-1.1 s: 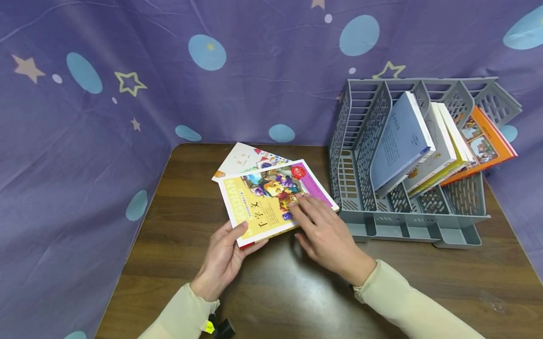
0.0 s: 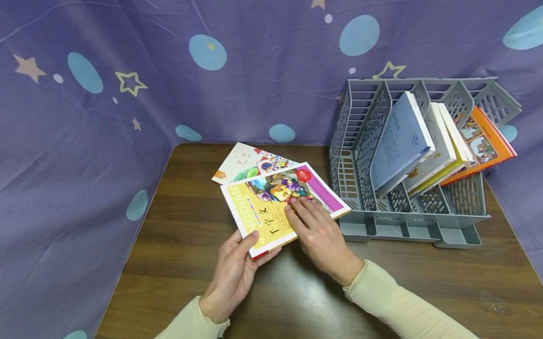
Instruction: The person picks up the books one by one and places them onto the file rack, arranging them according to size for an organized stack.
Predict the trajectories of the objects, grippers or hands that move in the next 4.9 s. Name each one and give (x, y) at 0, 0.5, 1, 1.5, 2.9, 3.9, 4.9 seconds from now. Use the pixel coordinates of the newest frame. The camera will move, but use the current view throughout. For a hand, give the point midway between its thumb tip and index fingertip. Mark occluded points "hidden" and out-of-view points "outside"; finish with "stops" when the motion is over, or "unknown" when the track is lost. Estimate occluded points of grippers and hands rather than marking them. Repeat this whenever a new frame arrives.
yellow book with purple stripe: (284, 205) (287, 212) (291, 211) (319, 186) (414, 163) (378, 140) (367, 137)
white book with castle illustration: (255, 167) (255, 167) (255, 167) (255, 167) (255, 167) (261, 173) (265, 174)
left hand: (252, 223) (257, 226) (239, 223) (229, 212) (219, 184) (222, 178) (225, 185)
right hand: (285, 216) (291, 216) (311, 215) (340, 206) (405, 192) (367, 163) (355, 155)

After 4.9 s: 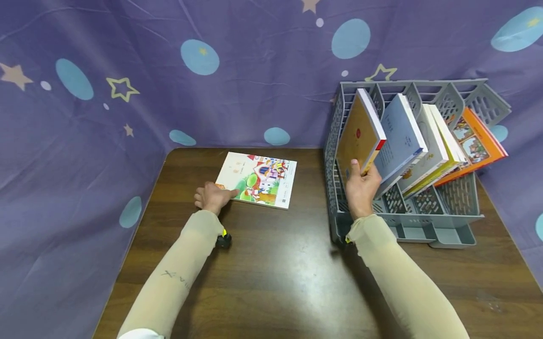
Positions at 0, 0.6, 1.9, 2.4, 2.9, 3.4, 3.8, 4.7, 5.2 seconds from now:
white book with castle illustration: (256, 180) (257, 182) (257, 188) (257, 194) (259, 201) (263, 202) (260, 199) (272, 203) (274, 204)
left hand: (220, 190) (219, 193) (216, 204) (214, 209) (214, 216) (218, 219) (222, 222) (240, 228) (250, 228)
right hand: (349, 158) (349, 160) (359, 168) (365, 181) (357, 191) (315, 210) (282, 221) (278, 209) (284, 211)

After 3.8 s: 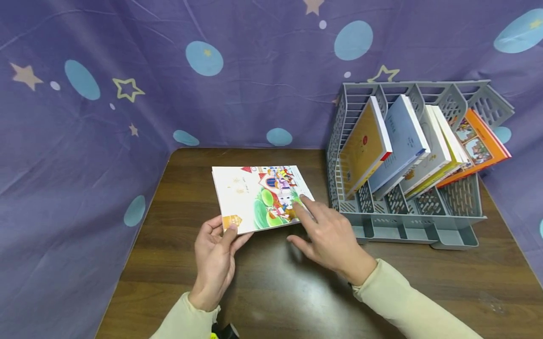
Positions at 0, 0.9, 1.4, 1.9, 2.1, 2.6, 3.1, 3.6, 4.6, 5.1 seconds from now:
white book with castle illustration: (264, 198) (276, 201) (277, 203) (276, 199) (280, 194) (317, 173) (368, 157) (396, 148) (402, 154) (408, 154)
left hand: (225, 221) (243, 227) (253, 227) (267, 225) (269, 224) (283, 221) (310, 217) (326, 209) (335, 203) (334, 203)
right hand: (285, 221) (281, 208) (286, 210) (294, 209) (302, 207) (324, 199) (364, 183) (381, 178) (389, 179) (389, 180)

